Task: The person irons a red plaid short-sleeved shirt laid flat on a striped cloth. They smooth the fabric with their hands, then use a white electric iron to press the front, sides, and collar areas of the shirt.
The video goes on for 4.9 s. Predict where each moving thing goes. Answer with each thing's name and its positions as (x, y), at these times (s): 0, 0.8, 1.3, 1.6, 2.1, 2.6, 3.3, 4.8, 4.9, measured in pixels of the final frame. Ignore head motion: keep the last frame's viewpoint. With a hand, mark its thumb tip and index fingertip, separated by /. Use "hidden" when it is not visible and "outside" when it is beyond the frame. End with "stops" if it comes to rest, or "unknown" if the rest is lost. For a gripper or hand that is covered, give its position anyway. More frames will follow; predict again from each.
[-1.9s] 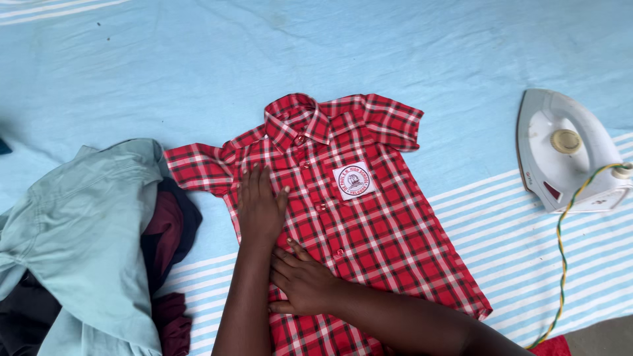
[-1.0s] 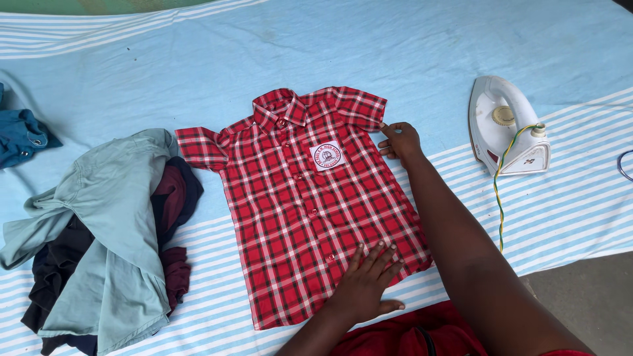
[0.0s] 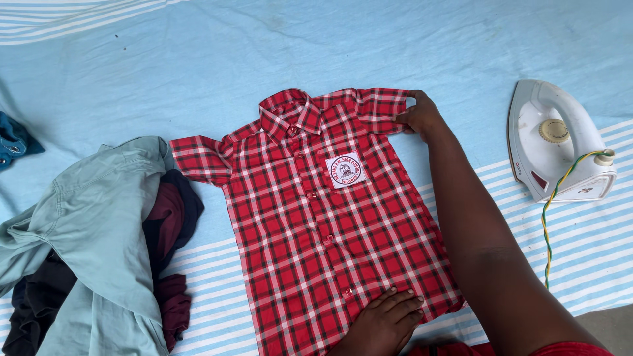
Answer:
left hand: (416, 328)/(419, 316) (430, 343)/(430, 324) (277, 310)/(247, 298) (273, 309)/(239, 288) (259, 321)/(241, 302) (261, 336)/(237, 315) (255, 354)/(248, 343) (341, 314)/(326, 278) (341, 275)/(322, 241)
right hand: (393, 118)/(409, 95) (422, 133)/(420, 127) (417, 206)/(428, 213) (428, 198)/(434, 202) (449, 265)/(454, 225) (470, 267)/(470, 243) (462, 277)/(461, 266) (390, 327)/(379, 278) (373, 299)/(364, 256)

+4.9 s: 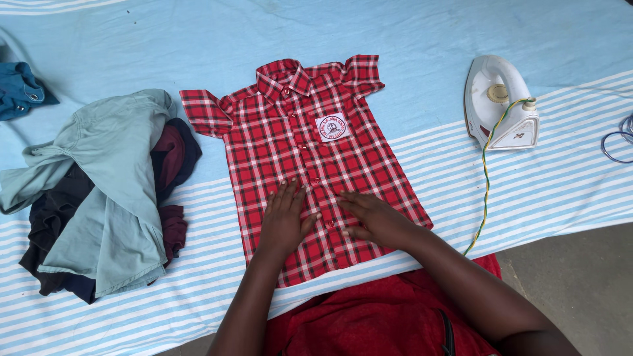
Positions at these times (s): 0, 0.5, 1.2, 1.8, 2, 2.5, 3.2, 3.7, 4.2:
white electric iron: (500, 102) (500, 102) (500, 102) (491, 119) (439, 145) (346, 193) (333, 166) (324, 139) (333, 135)
left hand: (319, 218)/(304, 190) (325, 282)/(321, 257) (382, 270)/(376, 230) (388, 298)/(397, 246) (388, 301)/(398, 257) (377, 275)/(371, 261) (374, 270)/(369, 263) stops
right hand: (345, 235)/(340, 204) (358, 297)/(342, 257) (471, 115)/(504, 89) (504, 126)/(525, 104) (463, 163)/(477, 138) (364, 205)/(365, 174) (344, 170)/(347, 142) (336, 139)/(336, 112) (342, 135)/(348, 109)

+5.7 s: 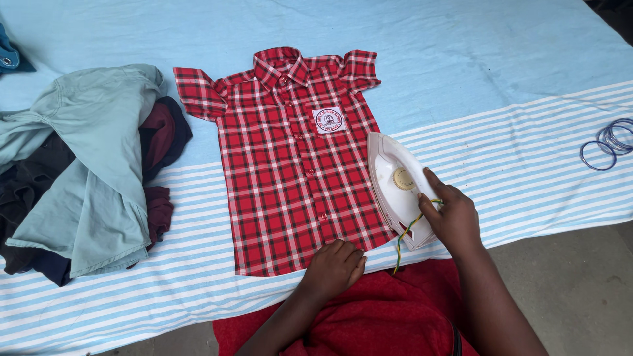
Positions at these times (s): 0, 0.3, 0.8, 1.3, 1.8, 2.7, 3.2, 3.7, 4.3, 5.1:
white electric iron: (404, 187) (393, 185) (349, 142) (349, 184) (336, 159) (385, 221) (381, 200) (372, 200) (401, 200) (397, 218)
left hand: (364, 260)/(360, 255) (365, 260)/(360, 255) (363, 259)/(358, 255) (355, 252)/(353, 246) (262, 184)/(235, 169) (259, 187)/(236, 171) (349, 261)/(345, 241) (346, 264)/(341, 255) stops
right hand: (417, 197)/(426, 168) (410, 193)/(413, 164) (357, 144)/(363, 115) (362, 190)/(365, 160) (345, 163)/(351, 136) (416, 233)/(410, 204) (411, 201)/(396, 169) (401, 193)/(385, 168) (434, 197)/(416, 170) (431, 212)/(407, 188)

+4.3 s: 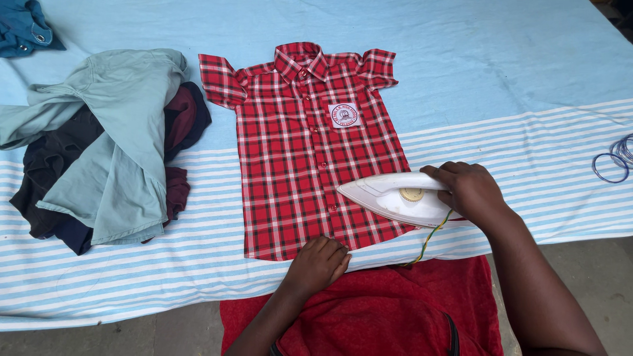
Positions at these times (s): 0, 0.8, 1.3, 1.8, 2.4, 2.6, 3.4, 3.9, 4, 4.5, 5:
white electric iron: (408, 198) (403, 215) (404, 212) (396, 196) (378, 168) (379, 171) (374, 161) (366, 149) (364, 144) (356, 132) (360, 132)
right hand: (440, 197)/(424, 170) (437, 211)/(415, 187) (437, 208)/(420, 184) (426, 192)/(413, 165) (399, 165)/(392, 139) (402, 167)/(393, 139) (395, 159)/(388, 133) (382, 144)/(379, 118) (380, 140)/(377, 113) (373, 126)/(369, 101) (375, 125)/(373, 101)

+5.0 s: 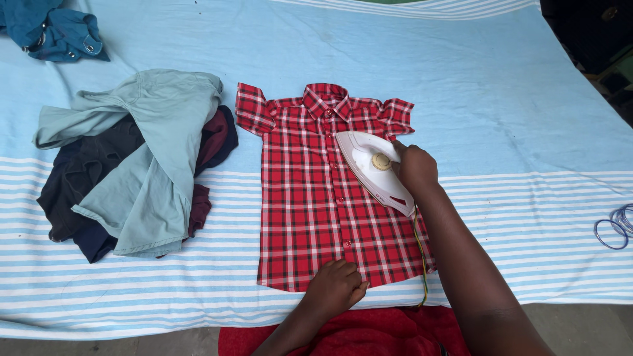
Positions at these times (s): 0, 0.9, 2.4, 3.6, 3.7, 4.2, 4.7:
white electric iron: (379, 169) (369, 152) (381, 166) (382, 191) (376, 179) (366, 142) (365, 134)
right hand: (394, 164)/(394, 142) (382, 149)/(382, 126) (386, 170)/(391, 149) (392, 198)/(402, 173) (385, 184)/(395, 160) (373, 145)/(384, 124) (369, 134)/(383, 114)

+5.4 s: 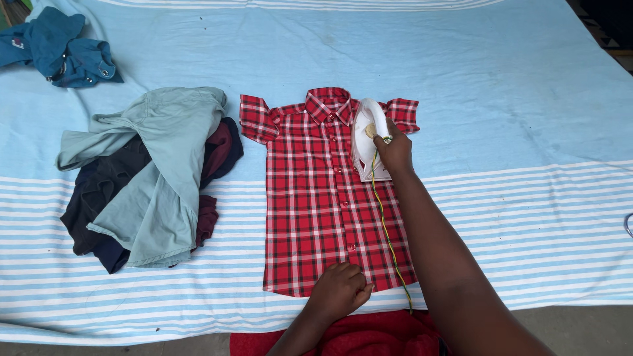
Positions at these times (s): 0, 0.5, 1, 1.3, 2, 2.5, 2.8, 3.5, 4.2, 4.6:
white electric iron: (372, 138) (403, 192) (424, 212) (382, 216) (313, 171) (306, 149) (306, 138) (302, 174) (301, 193) (312, 240)
left hand: (372, 288)/(356, 293) (372, 287)/(359, 290) (371, 286)/(357, 289) (352, 276)/(345, 275) (308, 282)/(302, 282) (309, 283)/(301, 285) (309, 283)/(301, 287) (303, 282)/(296, 289) (303, 284)/(296, 296) (294, 282)/(290, 287)
right hand: (375, 139)/(389, 118) (414, 198)/(423, 172) (437, 224)/(451, 200) (405, 231)/(411, 204) (320, 173)/(327, 149) (309, 148)/(319, 126) (309, 138)/(320, 118) (306, 176)/(314, 150) (307, 197)/(312, 169) (327, 247)/(322, 216)

